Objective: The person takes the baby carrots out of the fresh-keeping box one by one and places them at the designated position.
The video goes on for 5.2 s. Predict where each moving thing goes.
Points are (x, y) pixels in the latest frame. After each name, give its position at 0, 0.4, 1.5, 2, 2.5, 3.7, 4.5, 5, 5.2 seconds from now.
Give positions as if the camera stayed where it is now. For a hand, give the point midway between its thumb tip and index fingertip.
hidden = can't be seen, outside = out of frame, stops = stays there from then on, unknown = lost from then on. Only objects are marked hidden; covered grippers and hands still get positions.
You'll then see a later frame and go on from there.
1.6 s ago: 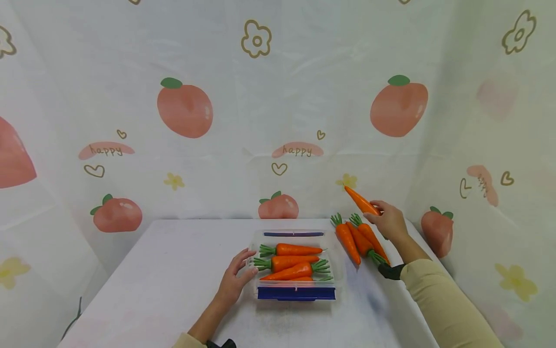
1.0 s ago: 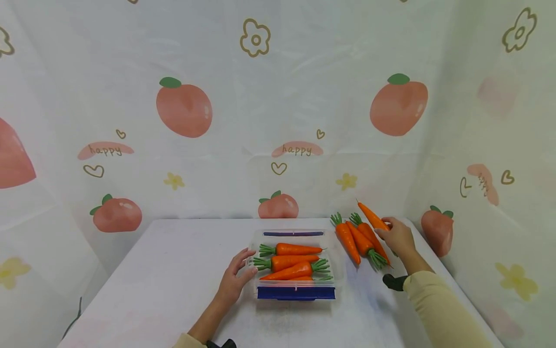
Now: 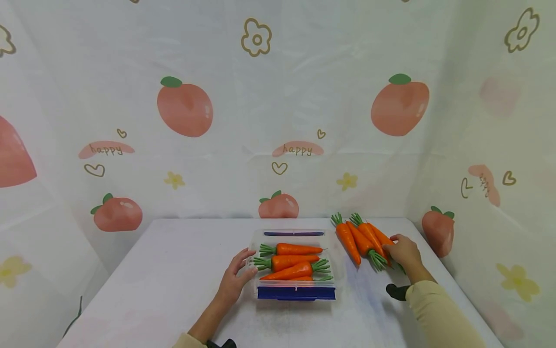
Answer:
right hand: (389, 245) (390, 245) (370, 223) (349, 221) (324, 228) (298, 263) (297, 270) stops

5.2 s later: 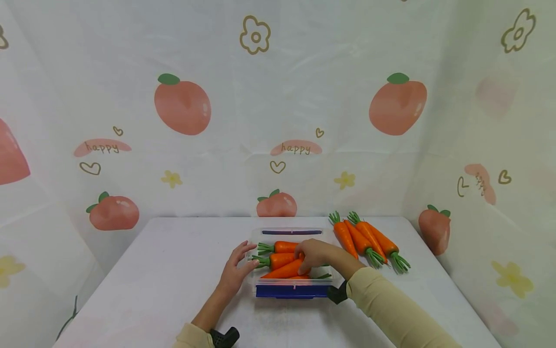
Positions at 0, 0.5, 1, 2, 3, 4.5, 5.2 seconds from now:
orange carrot with green top: (294, 268) (293, 262) (298, 251) (323, 224) (375, 215) (396, 239) (397, 243)
right hand: (294, 270) (297, 263) (301, 253) (325, 228) (379, 223) (405, 247) (404, 239)

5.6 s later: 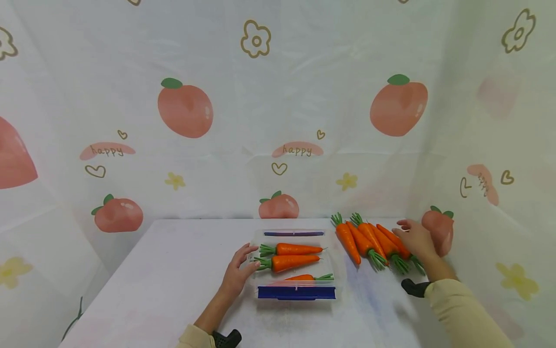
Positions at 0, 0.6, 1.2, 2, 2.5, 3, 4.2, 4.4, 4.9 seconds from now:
right hand: (395, 229) (375, 226) (350, 235) (328, 245) stops

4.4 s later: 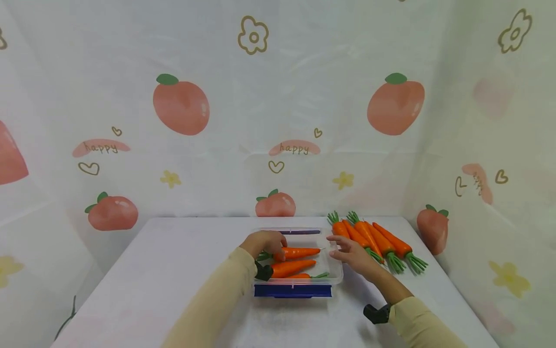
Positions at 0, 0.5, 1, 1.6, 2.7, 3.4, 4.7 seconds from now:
orange carrot with green top: (292, 253) (290, 253) (285, 231) (256, 205) (229, 232) (227, 242) (226, 241)
left hand: (284, 257) (283, 258) (278, 236) (249, 213) (222, 240) (221, 248) (260, 222)

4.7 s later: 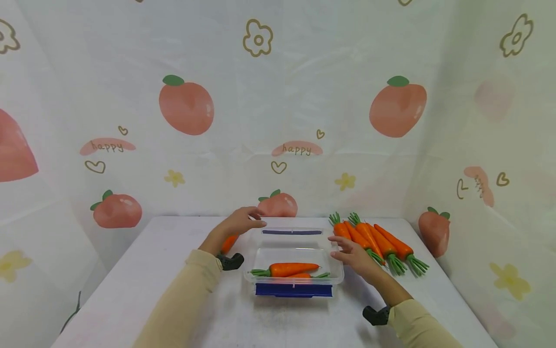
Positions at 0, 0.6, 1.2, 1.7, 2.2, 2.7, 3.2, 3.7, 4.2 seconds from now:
orange carrot with green top: (287, 269) (287, 269) (289, 269) (287, 269) (287, 248) (275, 223) (246, 214) (224, 223) (214, 235)
left hand: (262, 222) (289, 252) (290, 269) (285, 272) (288, 251) (274, 223) (246, 214) (222, 224) (210, 235)

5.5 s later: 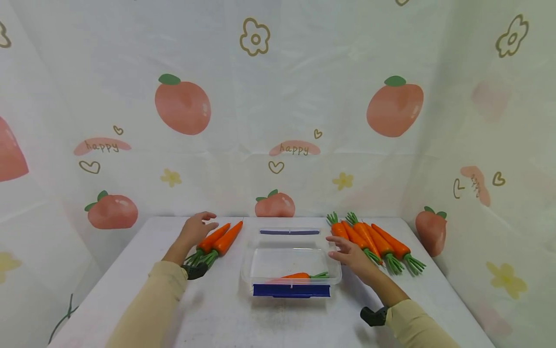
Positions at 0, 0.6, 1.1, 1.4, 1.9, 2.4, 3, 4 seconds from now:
orange carrot with green top: (295, 276) (295, 276) (295, 276) (295, 276) (295, 276) (295, 277) (296, 274) (271, 236)
left hand: (213, 222) (253, 219) (286, 240) (294, 255) (300, 270) (301, 277) (303, 280) (276, 239)

